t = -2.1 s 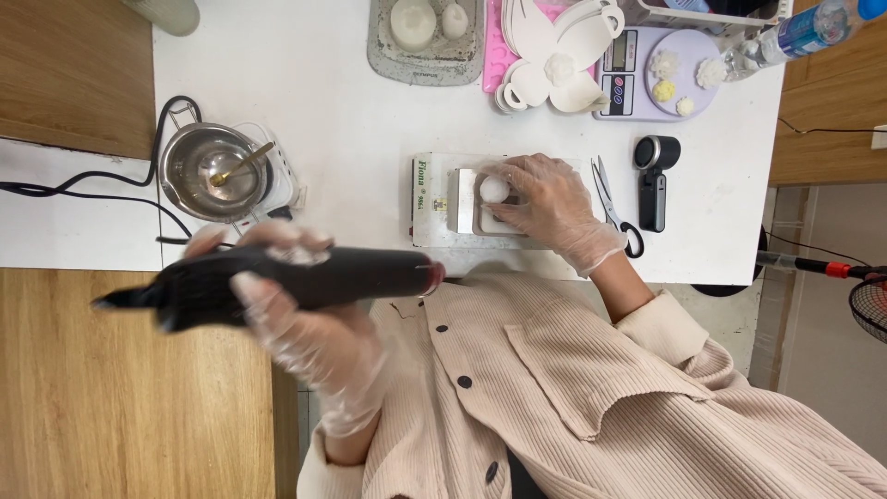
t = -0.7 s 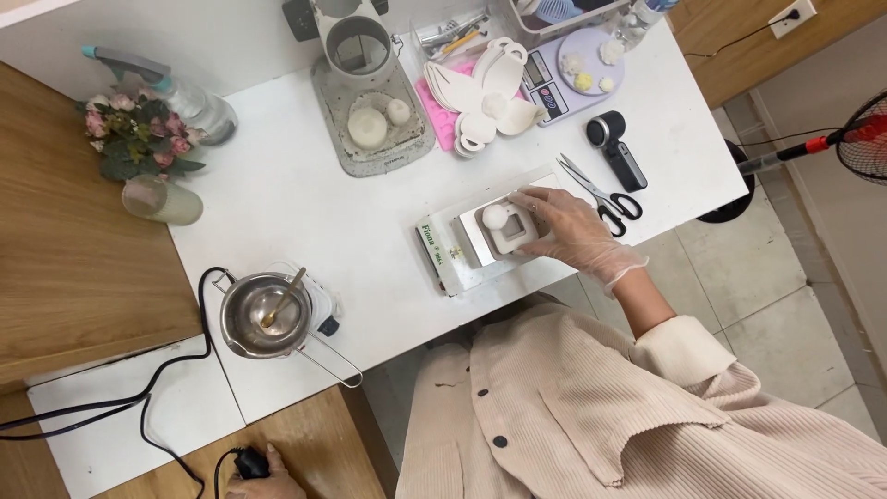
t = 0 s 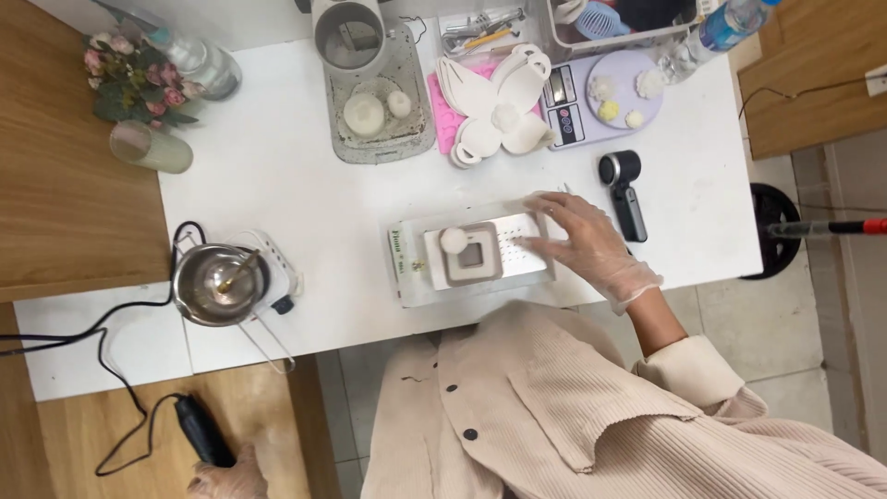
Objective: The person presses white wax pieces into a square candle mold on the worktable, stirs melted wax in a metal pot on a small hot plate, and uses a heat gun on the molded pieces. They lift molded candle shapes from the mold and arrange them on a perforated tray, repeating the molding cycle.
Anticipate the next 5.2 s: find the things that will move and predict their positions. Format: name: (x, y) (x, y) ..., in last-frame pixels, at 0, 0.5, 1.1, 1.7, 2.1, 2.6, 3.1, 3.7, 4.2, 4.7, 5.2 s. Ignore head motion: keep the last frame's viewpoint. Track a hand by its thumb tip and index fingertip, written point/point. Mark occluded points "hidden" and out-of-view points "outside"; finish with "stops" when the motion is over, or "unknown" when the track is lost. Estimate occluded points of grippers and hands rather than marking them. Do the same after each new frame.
square candle mold with wax ball: (470, 254) (470, 254) (470, 254) (470, 254) (470, 254) (470, 254) (465, 265) (465, 266) (465, 266) (472, 264) (472, 272)
large white wax flower: (506, 118) hidden hidden (517, 110) (500, 248) (489, 251) (483, 249) (479, 250) (478, 251) (493, 249) (533, 223)
left hand: (254, 441)/(193, 468) (330, 456)/(289, 475) (371, 423)/(331, 437) (378, 367)/(332, 361) (425, 331)/(394, 307) (460, 311)/(432, 276) (466, 312)/(437, 274) (467, 313)/(437, 276) (473, 304)/(424, 273) (509, 280)/(437, 263) (480, 302)/(444, 251)
right hand: (523, 245)/(527, 204) (522, 128)/(513, 96) (506, 116)/(501, 96) (511, 118)/(514, 99) (510, 247)/(502, 226) (498, 245)/(492, 233) (499, 245)/(493, 235) (497, 249)/(493, 238) (483, 280)/(486, 223) (491, 274)/(487, 233) (529, 242)/(523, 206)

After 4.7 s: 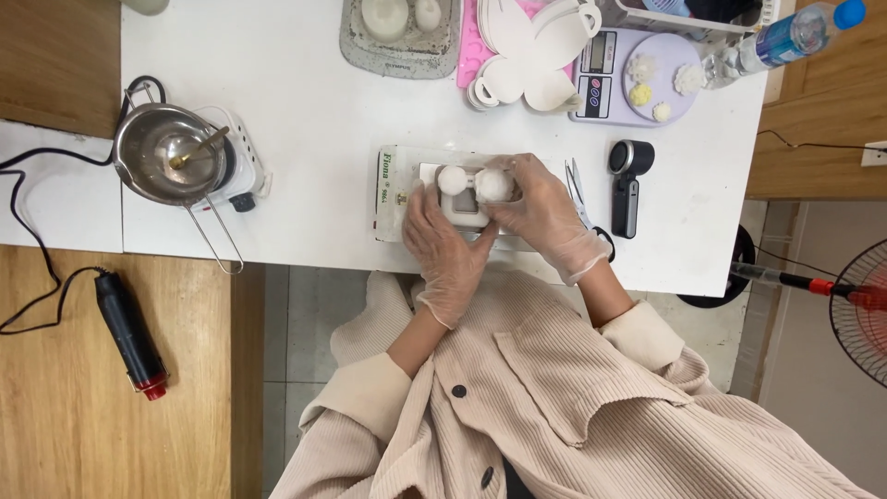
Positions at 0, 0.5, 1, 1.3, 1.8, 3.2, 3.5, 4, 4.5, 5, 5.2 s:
square candle mold with wax ball: (466, 198) (464, 206) (465, 205) (467, 205) (451, 193) (458, 188) (456, 193) (447, 194) stops
large white wax flower: (493, 184) (544, 167) (526, 173) (520, 164) (521, 175) (514, 207) (513, 203) (508, 192) stops
steel melting pot with wire handle: (170, 154) (170, 154) (170, 154) (170, 154) (170, 154) (170, 154) (170, 154) (170, 154) (163, 158) (239, 156) (301, 139)
small gold spoon: (200, 147) (200, 147) (200, 147) (200, 147) (200, 147) (200, 147) (200, 147) (200, 147) (200, 147) (305, 150) (348, 149)
left hand: (499, 226)/(428, 186) (464, 240)/(441, 173) (469, 258)/(450, 166) (501, 239)/(431, 191) (445, 230)/(430, 147) (467, 236)/(418, 153) (456, 236)/(429, 136) (442, 245)/(406, 149) (205, 237)/(244, 233) (295, 258)/(310, 286) (337, 261)/(355, 285)
right hand: (485, 210)/(493, 164) (535, 185)/(538, 145) (526, 188)/(510, 148) (522, 170)/(510, 143) (526, 164)/(514, 149) (509, 196)/(497, 186) (513, 193)/(502, 180) (522, 193)/(513, 169) (393, 174)/(382, 135) (331, 164)/(339, 131) (368, 139)/(382, 103)

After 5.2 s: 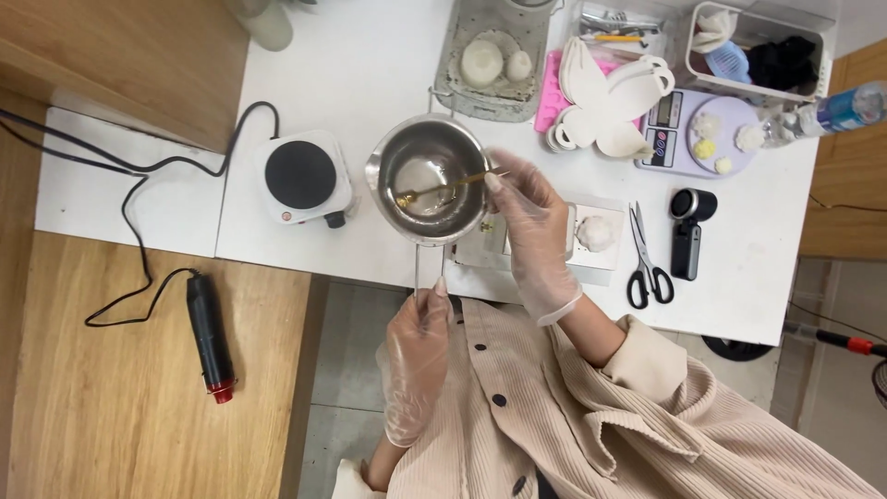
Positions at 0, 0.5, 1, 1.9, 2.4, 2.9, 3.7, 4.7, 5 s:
steel melting pot with wire handle: (430, 177) (428, 113) (247, 197) (196, 301) (208, 292) (224, 280) (224, 276) (219, 278) (228, 259)
small gold spoon: (446, 187) (395, 195) (352, 201) (352, 201) (360, 187) (367, 177) (366, 133) stops
left hand: (442, 287)/(452, 310) (438, 239)/(449, 258) (328, 308)/(348, 328) (288, 379)/(305, 385) (293, 372)/(307, 377) (301, 366)/(313, 366) (300, 361)/(315, 370) (296, 363)/(309, 377) (295, 349)/(308, 355)
right hand: (489, 182)/(499, 152) (651, 93)/(649, 84) (419, 170)/(409, 158) (349, 165)/(358, 156) (367, 179)/(382, 161) (385, 178)/(392, 162) (403, 162)/(419, 145) (393, 134)/(390, 134) (386, 126)/(375, 113)

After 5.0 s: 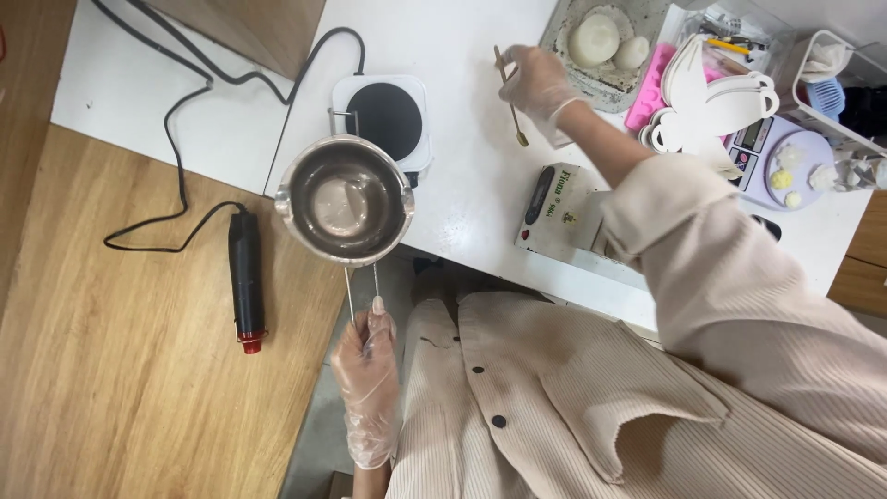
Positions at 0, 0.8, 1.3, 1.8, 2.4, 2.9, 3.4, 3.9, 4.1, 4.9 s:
steel melting pot with wire handle: (345, 200) (649, 175) (679, 193) (701, 204) (698, 207) (687, 205) (609, 177) (408, 134) (410, 136) (446, 138)
small gold spoon: (510, 97) outside outside (842, 209) (815, 210) (740, 226) (743, 238) (717, 245) stops
left hand: (382, 311)/(391, 320) (593, 279)/(577, 299) (623, 296)/(604, 312) (644, 310)/(618, 320) (640, 314)/(618, 318) (631, 313)/(612, 313) (569, 288)/(563, 299) (420, 227)/(429, 247) (421, 229)/(429, 247) (449, 226)/(454, 253)
right hand: (510, 91)/(501, 75) (875, 184)/(828, 170) outside (860, 197)/(817, 194) (850, 221)/(784, 220) (803, 217)/(750, 223) (813, 232)/(765, 240) (774, 246)/(733, 250) (774, 246)/(733, 251) (777, 250)/(739, 255)

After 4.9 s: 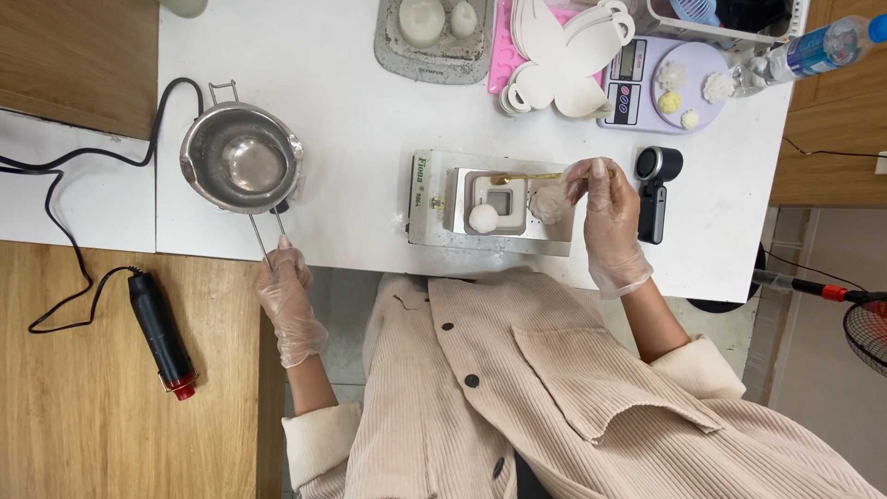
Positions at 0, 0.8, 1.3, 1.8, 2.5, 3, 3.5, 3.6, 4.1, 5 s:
large white wax flower: (549, 204) hidden hidden (549, 199) (556, 195) (516, 173) (494, 188) (491, 189) stops
steel melting pot with wire handle: (241, 157) (303, 150) (274, 136) (189, 152) (181, 152) (195, 157) stops
small gold spoon: (538, 176) (436, 156) (314, 151) (214, 153) (212, 153) (225, 159) stops
left hand: (283, 238)/(297, 262) (339, 256)/(350, 267) (311, 240)/(324, 258) (240, 224)/(248, 232) (221, 234)/(217, 241) (286, 243)/(234, 234) (501, 246)/(451, 199) (499, 244)/(453, 198) (489, 244)/(461, 201) (503, 245)/(478, 192)
right hand: (597, 164)/(573, 178) (506, 149)/(475, 158) (495, 158)/(481, 121) (551, 229)/(550, 179) (557, 216)/(560, 179) (529, 195)/(513, 154) (512, 199)/(487, 162) (510, 200)/(486, 166) (503, 202)/(481, 170) (505, 192)/(485, 159)

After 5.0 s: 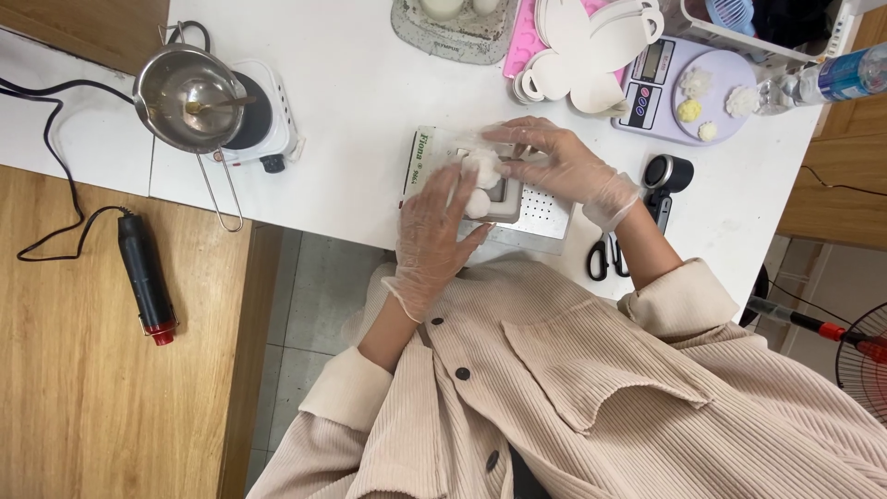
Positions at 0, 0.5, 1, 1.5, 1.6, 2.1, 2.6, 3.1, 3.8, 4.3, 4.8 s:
large white wax flower: (481, 169) (483, 167) (484, 168) (485, 167) (484, 171) (479, 174) (466, 185) (475, 209) stops
left hand: (492, 229)/(470, 169) (501, 229)/(504, 179) (503, 227)/(500, 170) (492, 232)/(466, 143) (489, 231)/(467, 142) (483, 232)/(459, 137) (470, 250)/(436, 167) (473, 267)/(439, 188) (483, 265)/(450, 194) (477, 258)/(425, 201) (463, 257)/(422, 229)
right hand: (498, 172)/(483, 136) (533, 162)/(524, 145) (525, 198)/(529, 149) (511, 228)/(521, 158) (511, 228)/(522, 158) (516, 226)/(543, 168) (524, 203)/(559, 147) (524, 193)/(555, 144) (561, 189)/(577, 149) (690, 177)/(701, 150) (720, 163)/(749, 145)

